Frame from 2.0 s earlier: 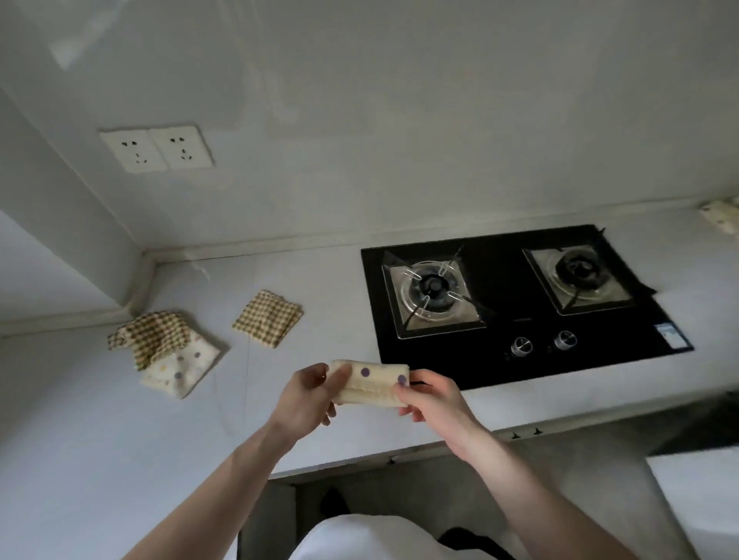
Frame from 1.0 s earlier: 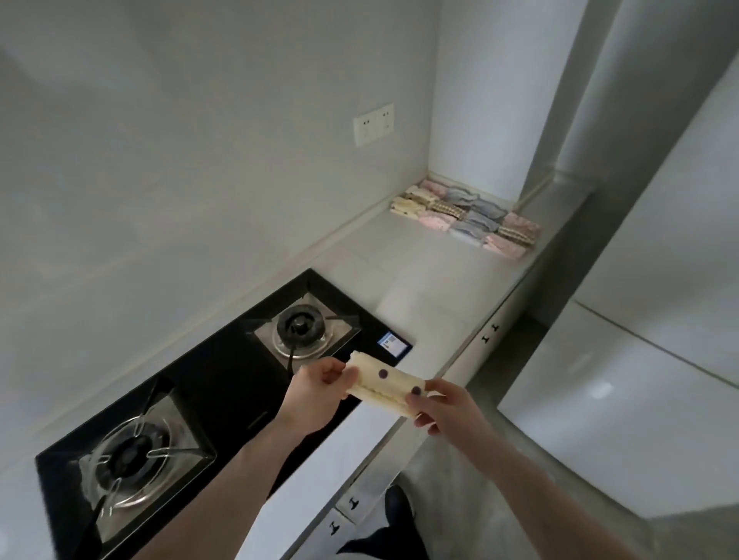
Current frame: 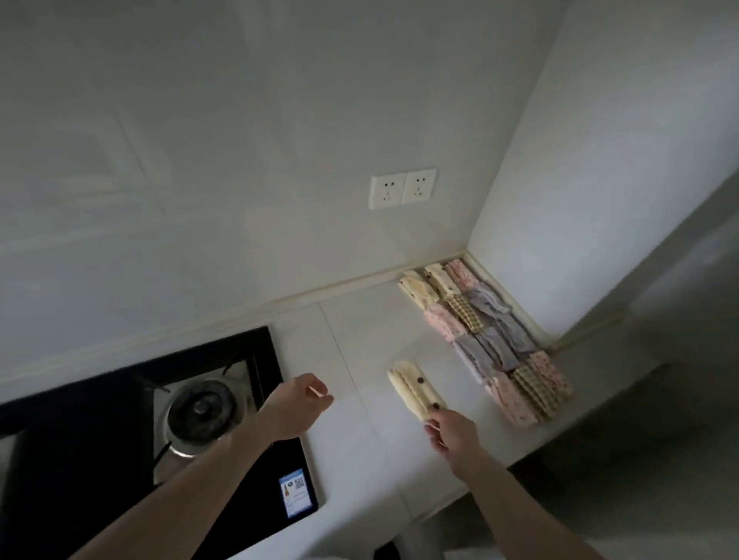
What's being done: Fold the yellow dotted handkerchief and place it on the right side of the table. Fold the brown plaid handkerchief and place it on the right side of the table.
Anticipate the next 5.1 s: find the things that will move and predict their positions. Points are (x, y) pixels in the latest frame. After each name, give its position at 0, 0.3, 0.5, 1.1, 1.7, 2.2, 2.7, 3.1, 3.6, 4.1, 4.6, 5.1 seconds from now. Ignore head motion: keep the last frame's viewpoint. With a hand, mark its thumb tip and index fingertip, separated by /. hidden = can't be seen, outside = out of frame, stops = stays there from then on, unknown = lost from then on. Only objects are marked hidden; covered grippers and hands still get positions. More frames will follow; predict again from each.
yellow dotted handkerchief: (417, 390) (421, 379) (419, 374) (411, 313) (398, 293) (400, 296) (400, 296) hidden hidden hidden hidden hidden
left hand: (331, 396)/(325, 395) (328, 404)/(325, 401) (323, 405)/(322, 404) (335, 387)/(332, 384) (322, 388)/(317, 386) (279, 477)/(274, 468) outside outside unknown
right hand: (429, 411)/(429, 418) (429, 404)/(428, 409) (426, 400)/(422, 404) (419, 334)/(415, 331) (405, 323)/(402, 326) (359, 417)/(361, 396) outside outside outside outside outside outside

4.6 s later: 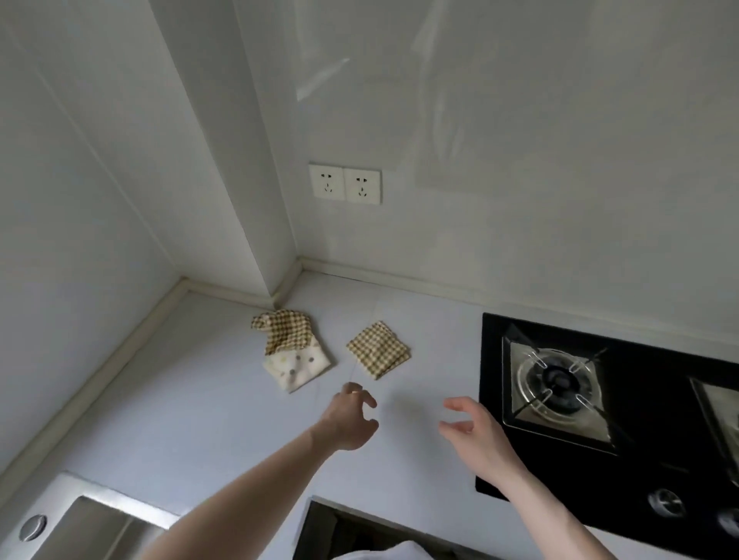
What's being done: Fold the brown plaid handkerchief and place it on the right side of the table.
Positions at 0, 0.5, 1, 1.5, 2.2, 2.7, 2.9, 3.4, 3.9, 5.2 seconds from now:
brown plaid handkerchief: (379, 349) (379, 347) (392, 413) (395, 437) (401, 452) (395, 466) (389, 465) (395, 473) (393, 467) (391, 453)
left hand: (375, 420)/(375, 404) (370, 394)/(373, 379) (370, 447)/(396, 432) (378, 431)/(356, 403) (383, 440)/(380, 412) (363, 449)/(375, 450) (365, 452)/(371, 448) (369, 437)/(379, 437) (361, 453)/(370, 451) (369, 447)/(364, 440)
right hand: (441, 422)/(442, 404) (478, 436)/(485, 415) (453, 493)/(455, 476) (428, 497)/(440, 477) (419, 510)/(427, 488) (402, 471)/(432, 433) (397, 470)/(397, 453) (421, 460)/(418, 453) (412, 483)/(402, 478) (415, 483)/(430, 462)

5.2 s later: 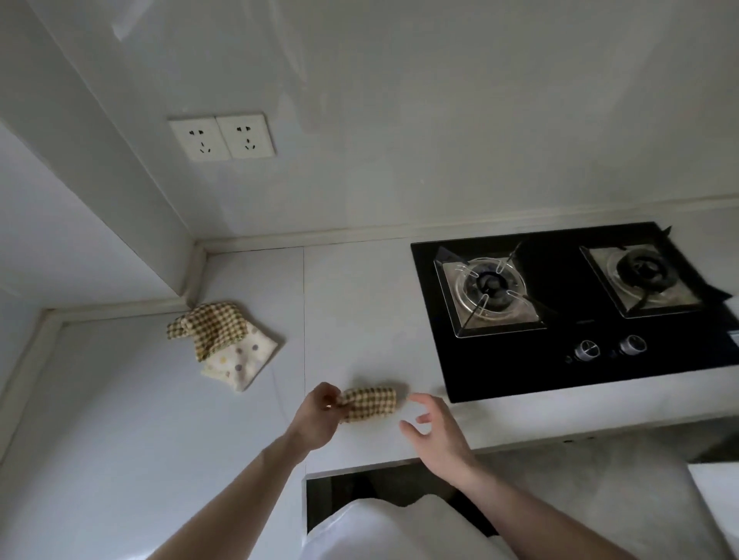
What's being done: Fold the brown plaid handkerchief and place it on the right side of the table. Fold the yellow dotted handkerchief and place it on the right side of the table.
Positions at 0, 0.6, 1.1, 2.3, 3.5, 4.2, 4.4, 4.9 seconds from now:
brown plaid handkerchief: (367, 403) (530, 392) outside outside outside outside stops
left hand: (347, 408)/(340, 404) (499, 374)/(492, 378) (732, 407)/(718, 414) outside outside outside outside outside
right hand: (402, 421)/(408, 397) (540, 397)/(536, 388) outside outside outside outside outside outside

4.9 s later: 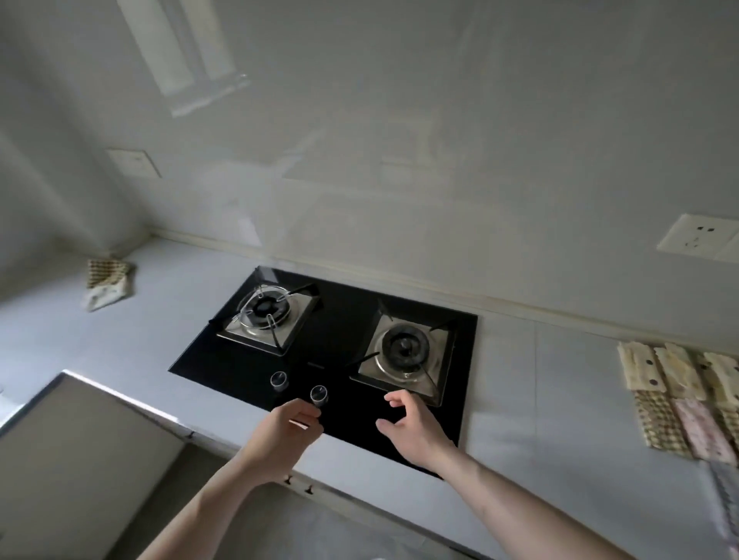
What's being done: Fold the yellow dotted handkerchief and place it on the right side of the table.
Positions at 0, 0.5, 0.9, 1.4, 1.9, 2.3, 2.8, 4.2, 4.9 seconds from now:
yellow dotted handkerchief: (106, 294) (106, 294) (106, 294) (106, 294) (106, 294) (99, 297) (102, 293) (84, 301) (101, 279)
left hand: (319, 424)/(322, 415) (90, 484)/(94, 464) (12, 458)/(13, 442) outside (46, 320)/(49, 314) (73, 309)/(78, 304) (59, 280)/(59, 285) (26, 279)/(47, 265) (38, 239)/(34, 242)
right hand: (378, 422)/(385, 400) (176, 428)/(183, 402) (81, 393)/(89, 369) (44, 323)/(50, 308) (90, 281)/(98, 268) (77, 270)/(89, 259) (71, 284)/(82, 275) (53, 262)/(51, 265) (93, 266)/(86, 265)

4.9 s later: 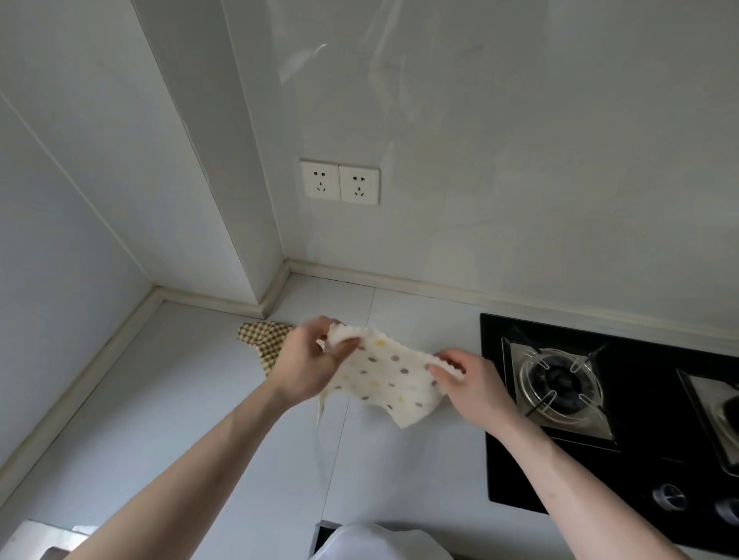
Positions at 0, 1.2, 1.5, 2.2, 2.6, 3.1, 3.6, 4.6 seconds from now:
yellow dotted handkerchief: (386, 373) (385, 457) (382, 449) (380, 442) (381, 443) (405, 450) (392, 449) (393, 452)
left hand: (356, 338)/(350, 343) (341, 462)/(340, 459) (332, 430)/(337, 429) (360, 464)/(369, 443) (353, 487)/(375, 458) (365, 482)/(385, 457) (362, 500)/(386, 468) (386, 452)/(383, 414)
right hand: (431, 369)/(429, 371) (440, 478)/(434, 475) (438, 450)/(435, 448) (429, 454)/(446, 437) (424, 455)/(428, 459) (447, 459)/(450, 455) (413, 445)/(416, 443) (431, 477)/(433, 465)

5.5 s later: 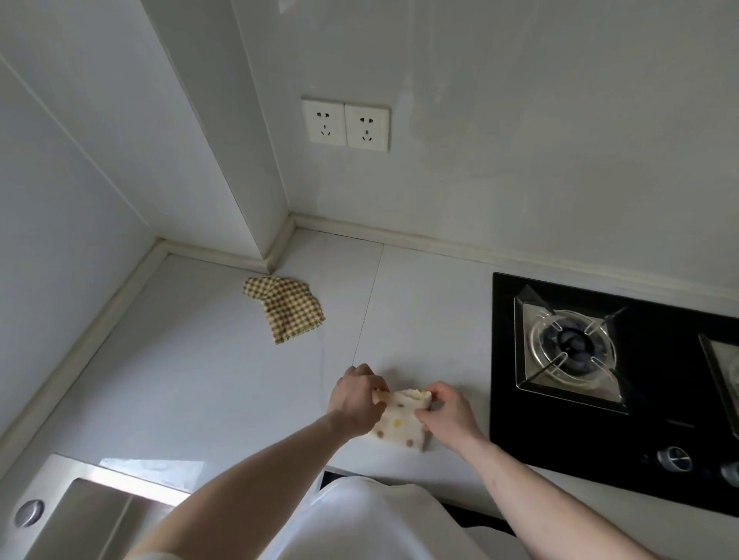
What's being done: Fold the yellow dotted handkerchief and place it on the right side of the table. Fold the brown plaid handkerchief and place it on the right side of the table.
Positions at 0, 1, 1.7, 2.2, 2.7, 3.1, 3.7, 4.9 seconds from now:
yellow dotted handkerchief: (401, 417) (403, 424) (554, 465) outside outside outside outside outside
left hand: (381, 399)/(388, 392) (384, 426)/(389, 417) (545, 436)/(549, 414) outside outside outside outside outside
right hand: (419, 417)/(418, 402) (423, 455)/(416, 426) (571, 481)/(564, 466) outside outside outside outside outside

